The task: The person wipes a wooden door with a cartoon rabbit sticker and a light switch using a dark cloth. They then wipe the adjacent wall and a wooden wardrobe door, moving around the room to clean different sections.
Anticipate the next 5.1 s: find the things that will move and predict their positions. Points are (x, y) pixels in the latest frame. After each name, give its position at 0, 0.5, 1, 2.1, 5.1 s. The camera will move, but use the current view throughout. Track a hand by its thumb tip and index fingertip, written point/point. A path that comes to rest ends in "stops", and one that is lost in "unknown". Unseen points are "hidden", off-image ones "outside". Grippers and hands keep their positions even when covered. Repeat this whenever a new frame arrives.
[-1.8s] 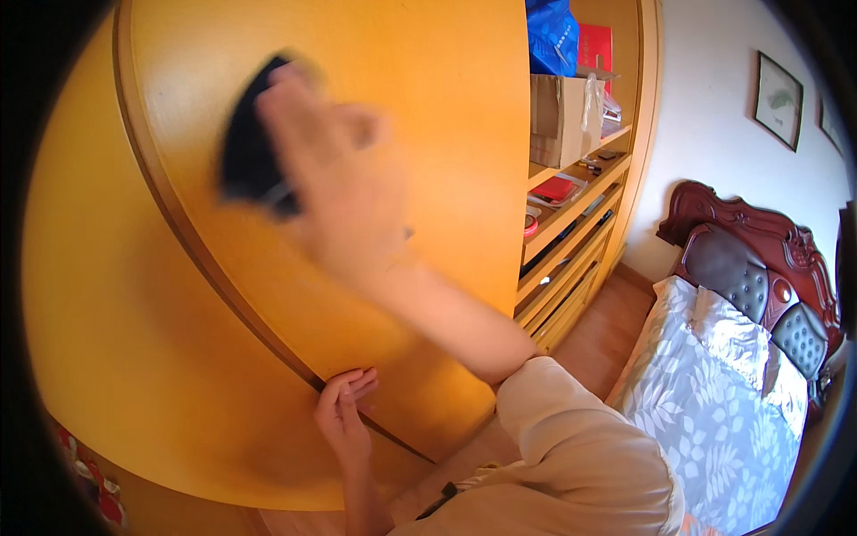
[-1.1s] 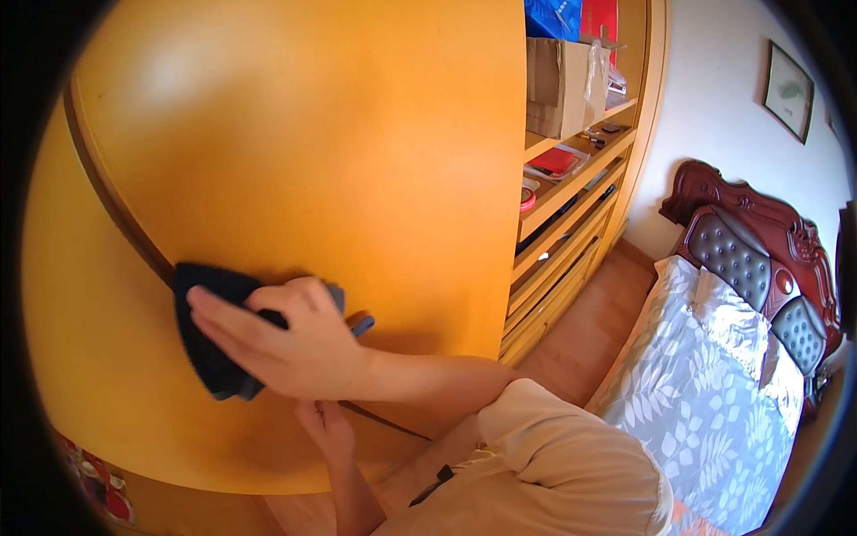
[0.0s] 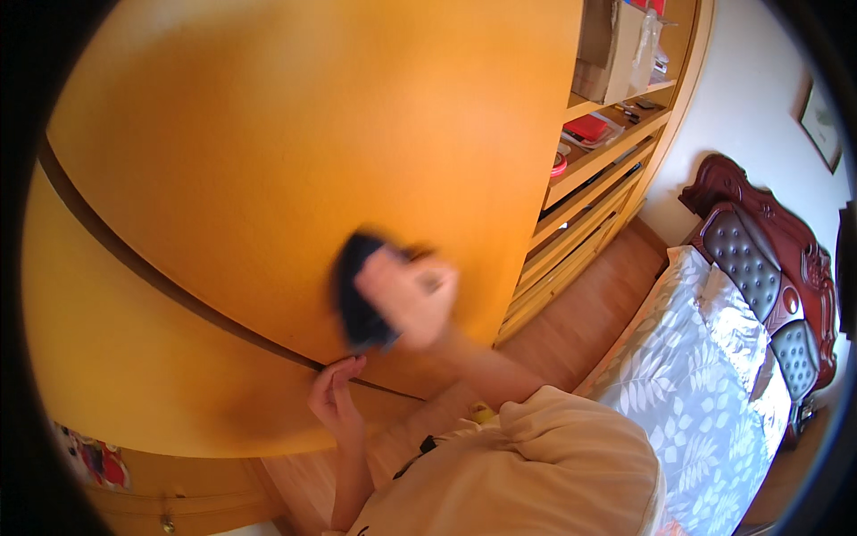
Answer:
dark cleaning cloth: (364, 291) (455, 250) (430, 304) (526, 267) hidden
left hand: (336, 372)/(346, 365) (346, 366)/(356, 357) (356, 378)/(364, 369) (349, 379)/(365, 371) (259, 457)/(245, 442)
right hand: (388, 290)/(379, 263) (445, 267)/(461, 236) (428, 305)/(435, 285) (519, 271)/(533, 256) unknown

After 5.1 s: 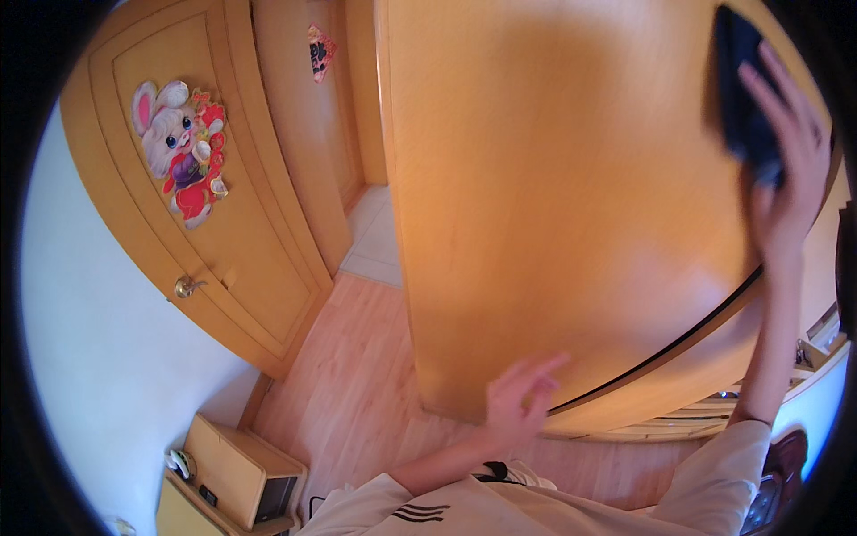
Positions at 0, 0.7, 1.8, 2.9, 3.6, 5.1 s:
dark cleaning cloth: (743, 94) (575, 332) outside (520, 258) hidden (618, 366)
left hand: (541, 386)/(562, 367) (423, 304)/(403, 273) (422, 302)/(407, 276) (408, 297)/(418, 275) stops
right hand: (761, 151)/(733, 94) (584, 350)/(568, 333) outside (501, 292)/(469, 260) unknown

